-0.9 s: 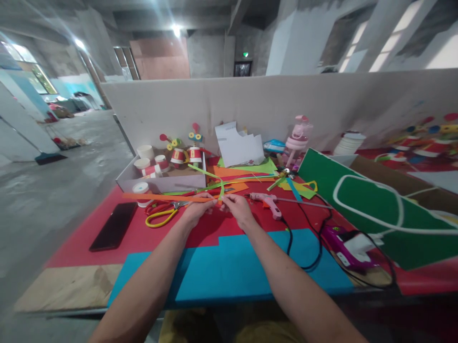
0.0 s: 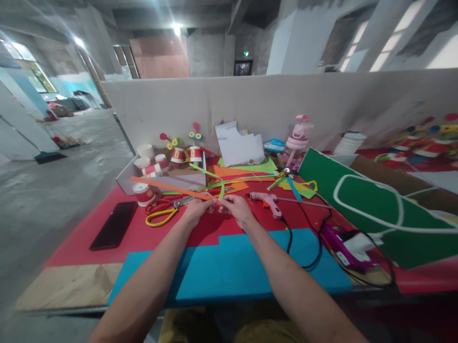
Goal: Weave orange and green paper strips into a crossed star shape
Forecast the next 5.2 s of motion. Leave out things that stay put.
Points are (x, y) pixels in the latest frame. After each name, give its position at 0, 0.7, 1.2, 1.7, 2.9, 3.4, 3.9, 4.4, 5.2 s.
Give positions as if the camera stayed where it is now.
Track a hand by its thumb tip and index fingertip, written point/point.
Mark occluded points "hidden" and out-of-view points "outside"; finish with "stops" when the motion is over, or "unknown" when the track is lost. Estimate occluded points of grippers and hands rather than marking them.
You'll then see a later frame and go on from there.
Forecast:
orange paper strip: (174, 189) (189, 178) (207, 175) (206, 178) (208, 178) (220, 179) (223, 171) (225, 170) (238, 176)
green paper strip: (218, 178) (229, 184) (238, 189) (241, 190) (248, 198) (178, 194) (173, 194) (179, 186) (183, 175)

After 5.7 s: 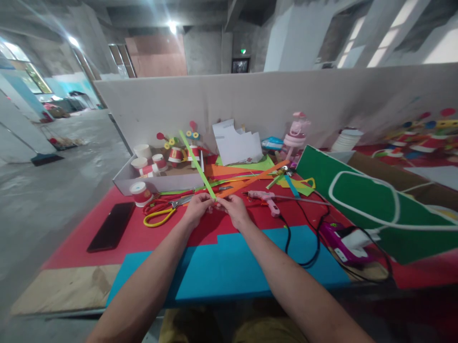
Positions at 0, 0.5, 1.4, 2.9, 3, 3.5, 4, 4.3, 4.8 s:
orange paper strip: (253, 179) (244, 188) (257, 200) (174, 191) (174, 190) (172, 195) (176, 187) (185, 175) (200, 176)
green paper strip: (198, 167) (201, 167) (206, 167) (216, 175) (216, 177) (217, 178) (221, 177) (230, 171) (242, 181)

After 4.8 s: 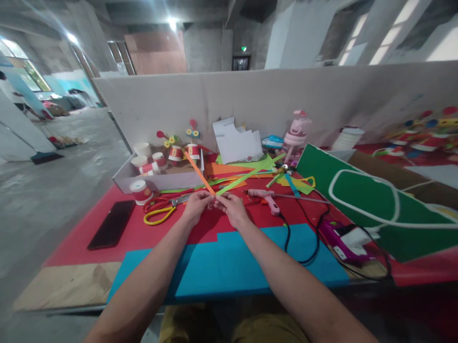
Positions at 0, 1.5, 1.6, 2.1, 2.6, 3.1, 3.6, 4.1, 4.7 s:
orange paper strip: (200, 174) (210, 175) (211, 174) (217, 179) (227, 177) (228, 177) (236, 172) (240, 176) (242, 184)
green paper strip: (242, 179) (172, 196) (172, 195) (174, 192) (185, 180) (181, 180) (182, 180) (186, 176) (196, 167)

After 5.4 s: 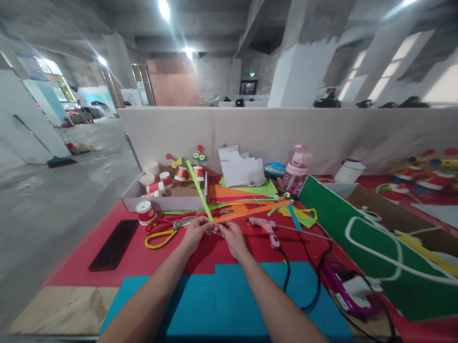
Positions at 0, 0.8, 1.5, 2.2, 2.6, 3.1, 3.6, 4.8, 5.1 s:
orange paper strip: (252, 212) (228, 242) (188, 250) (182, 230) (181, 222) (180, 223) (179, 222) (198, 198) (196, 196)
green paper strip: (200, 192) (201, 198) (211, 199) (223, 197) (220, 198) (220, 201) (220, 202) (236, 206) (240, 208)
left hand: (215, 223)/(212, 225) (217, 226)/(213, 230) (223, 228)/(217, 224) (218, 225)/(214, 227) stops

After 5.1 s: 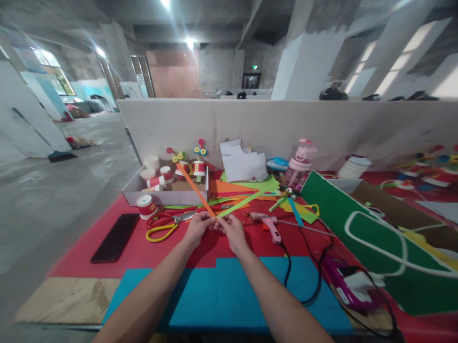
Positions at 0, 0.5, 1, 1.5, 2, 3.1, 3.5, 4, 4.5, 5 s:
orange paper strip: (197, 191) (205, 193) (208, 193) (211, 191) (221, 200) (222, 201) (221, 200) (223, 200) (224, 202) (224, 198)
green paper strip: (242, 203) (243, 204) (256, 239) (183, 253) (180, 216) (177, 221) (178, 219) (178, 219) (178, 219) (182, 211)

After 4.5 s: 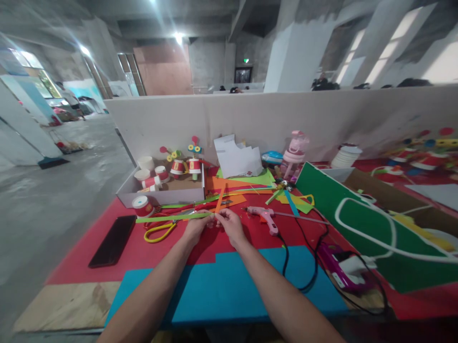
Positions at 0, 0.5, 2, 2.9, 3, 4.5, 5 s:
orange paper strip: (220, 198) (220, 194) (237, 189) (231, 204) (229, 205) (249, 206) (244, 203)
green paper strip: (175, 218) (179, 210) (186, 194) (186, 186) (184, 183) (194, 192) (197, 191)
left hand: (215, 215)/(213, 217) (215, 214)/(214, 217) (216, 215)/(213, 218) (210, 213)/(206, 214) (207, 213)/(202, 213) (212, 216)/(209, 219) (213, 216)/(209, 219)
right hand: (215, 213)/(218, 216) (217, 212)/(218, 213) (216, 213)/(219, 215) (240, 199)/(240, 206) (248, 196)/(247, 203) (212, 216)/(212, 220) (211, 217)/(210, 223)

